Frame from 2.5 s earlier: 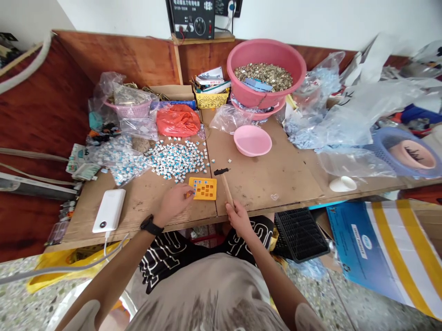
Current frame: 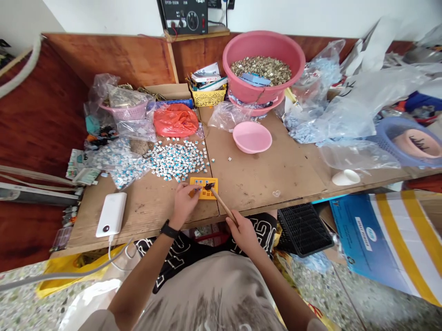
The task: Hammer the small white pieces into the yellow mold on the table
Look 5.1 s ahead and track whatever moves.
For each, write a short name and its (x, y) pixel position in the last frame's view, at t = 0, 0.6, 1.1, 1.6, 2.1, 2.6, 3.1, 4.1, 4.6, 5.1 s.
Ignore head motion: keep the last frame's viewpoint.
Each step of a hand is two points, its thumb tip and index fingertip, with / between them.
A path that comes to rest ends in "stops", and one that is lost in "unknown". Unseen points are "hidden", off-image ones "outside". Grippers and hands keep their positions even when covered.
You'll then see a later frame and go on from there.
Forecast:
small wooden-handled hammer: (222, 202) (223, 201) (222, 200) (225, 199) (221, 203) (226, 196) (231, 201) (222, 200) (231, 202) (237, 207)
left hand: (198, 191)/(202, 188) (195, 191)/(196, 184) (181, 179)/(181, 180) (185, 180)/(186, 179) (185, 186)/(185, 184) (198, 189)/(200, 189) (204, 189)/(206, 191) (173, 190)/(173, 186) (179, 181)/(184, 178) (188, 186)/(188, 184)

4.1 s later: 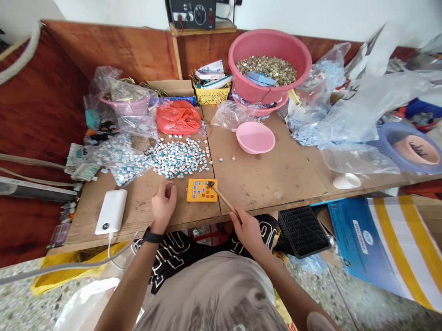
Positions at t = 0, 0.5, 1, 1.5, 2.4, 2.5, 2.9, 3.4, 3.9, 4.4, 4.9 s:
small wooden-handled hammer: (224, 200) (232, 201) (241, 207) (244, 204) (223, 200) (225, 200) (235, 197) (236, 196) (236, 195) (238, 198) (227, 203)
left hand: (174, 187)/(174, 184) (181, 179)/(185, 176) (190, 184)/(189, 182) (206, 187)/(207, 186) (195, 185)/(191, 177) (175, 184)/(175, 182) (174, 177)/(174, 178) (182, 183)/(181, 182) (209, 185)/(209, 186) (207, 187)/(208, 188) (207, 187)/(207, 177)

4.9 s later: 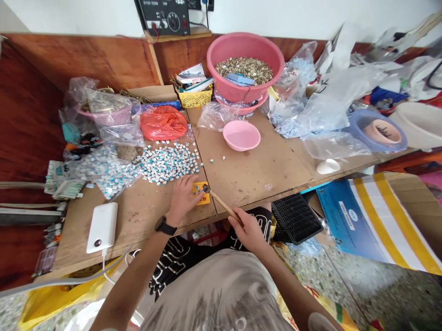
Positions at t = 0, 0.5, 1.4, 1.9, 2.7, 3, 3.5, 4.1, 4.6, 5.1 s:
small wooden-handled hammer: (221, 202) (226, 199) (228, 201) (229, 203) (219, 207) (226, 206) (234, 208) (239, 212) (229, 215) (215, 206)
left hand: (200, 190)/(198, 180) (152, 189)/(153, 186) (197, 197)/(201, 196) (199, 195)/(203, 195) (160, 189)/(160, 188) (167, 183)/(166, 182) (166, 187)/(166, 189) (196, 200)/(198, 201) (193, 197)/(191, 191) (171, 184)/(173, 181)
right hand: (229, 218)/(228, 218) (231, 213)/(232, 219) (233, 215)/(231, 217) (235, 217)/(233, 220) (225, 220)/(224, 223) (231, 221)/(228, 224) (237, 224)/(235, 228) (242, 228)/(240, 234) (236, 230)/(234, 231) (222, 221)/(222, 223)

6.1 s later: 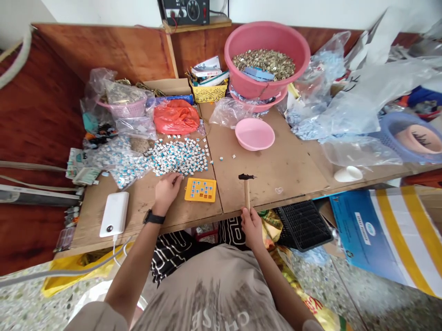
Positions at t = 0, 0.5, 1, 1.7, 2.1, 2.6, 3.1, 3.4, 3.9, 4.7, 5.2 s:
small wooden-handled hammer: (247, 195) (244, 195) (242, 194) (240, 193) (228, 206) (229, 202) (235, 200) (236, 199) (236, 202) (224, 211) (239, 208)
left hand: (181, 177)/(182, 178) (183, 178)/(184, 178) (183, 183)/(183, 182) (200, 193)/(202, 198) (202, 192)/(200, 190) (176, 180)/(178, 180) (186, 176)/(188, 176) (201, 190)/(201, 189) (208, 199)/(205, 203) (181, 179)/(184, 176) (192, 172)/(195, 173)

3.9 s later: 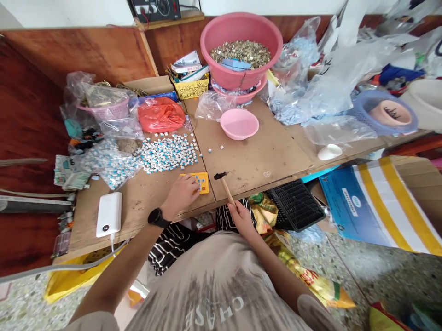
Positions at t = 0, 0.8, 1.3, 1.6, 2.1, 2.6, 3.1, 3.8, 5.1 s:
small wooden-handled hammer: (227, 190) (215, 200) (230, 195) (230, 194) (233, 195) (232, 197) (222, 201) (235, 191) (225, 195)
left hand: (199, 191)/(197, 195) (171, 174)/(174, 171) (182, 167)/(184, 168) (192, 173)/(191, 175) (205, 187)/(202, 188) (203, 190)/(202, 194) (195, 187)/(193, 174) (182, 165)/(184, 164) (197, 189)/(200, 190)
right hand: (229, 205)/(231, 212) (223, 212)/(226, 216) (233, 209)/(234, 216) (234, 208)/(235, 215) (235, 209)/(237, 217) (235, 211)/(236, 218) (228, 217)/(225, 215) (237, 207)/(238, 214) (230, 210)/(229, 214)

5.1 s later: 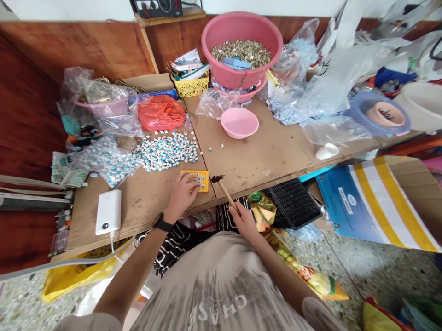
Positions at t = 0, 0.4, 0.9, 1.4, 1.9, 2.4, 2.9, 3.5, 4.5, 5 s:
small wooden-handled hammer: (226, 193) (226, 193) (217, 196) (220, 188) (226, 190) (232, 189) (234, 190) (237, 190) (249, 187) (256, 194)
left hand: (198, 187)/(200, 188) (194, 185)/(194, 182) (190, 182)/(189, 181) (188, 186)/(188, 188) (195, 182)/(199, 183) (202, 184)/(205, 183) (204, 186)/(207, 188) (202, 184)/(205, 185) (207, 178)/(209, 174) (221, 171)/(222, 172)
right hand: (231, 207)/(230, 212) (230, 207)/(230, 212) (224, 211)/(222, 212) (226, 204)/(226, 207) (230, 205)/(229, 210) (235, 204)/(237, 212) (236, 204)/(239, 214) (239, 204)/(242, 213) (248, 203)/(249, 211) (255, 206)/(254, 216)

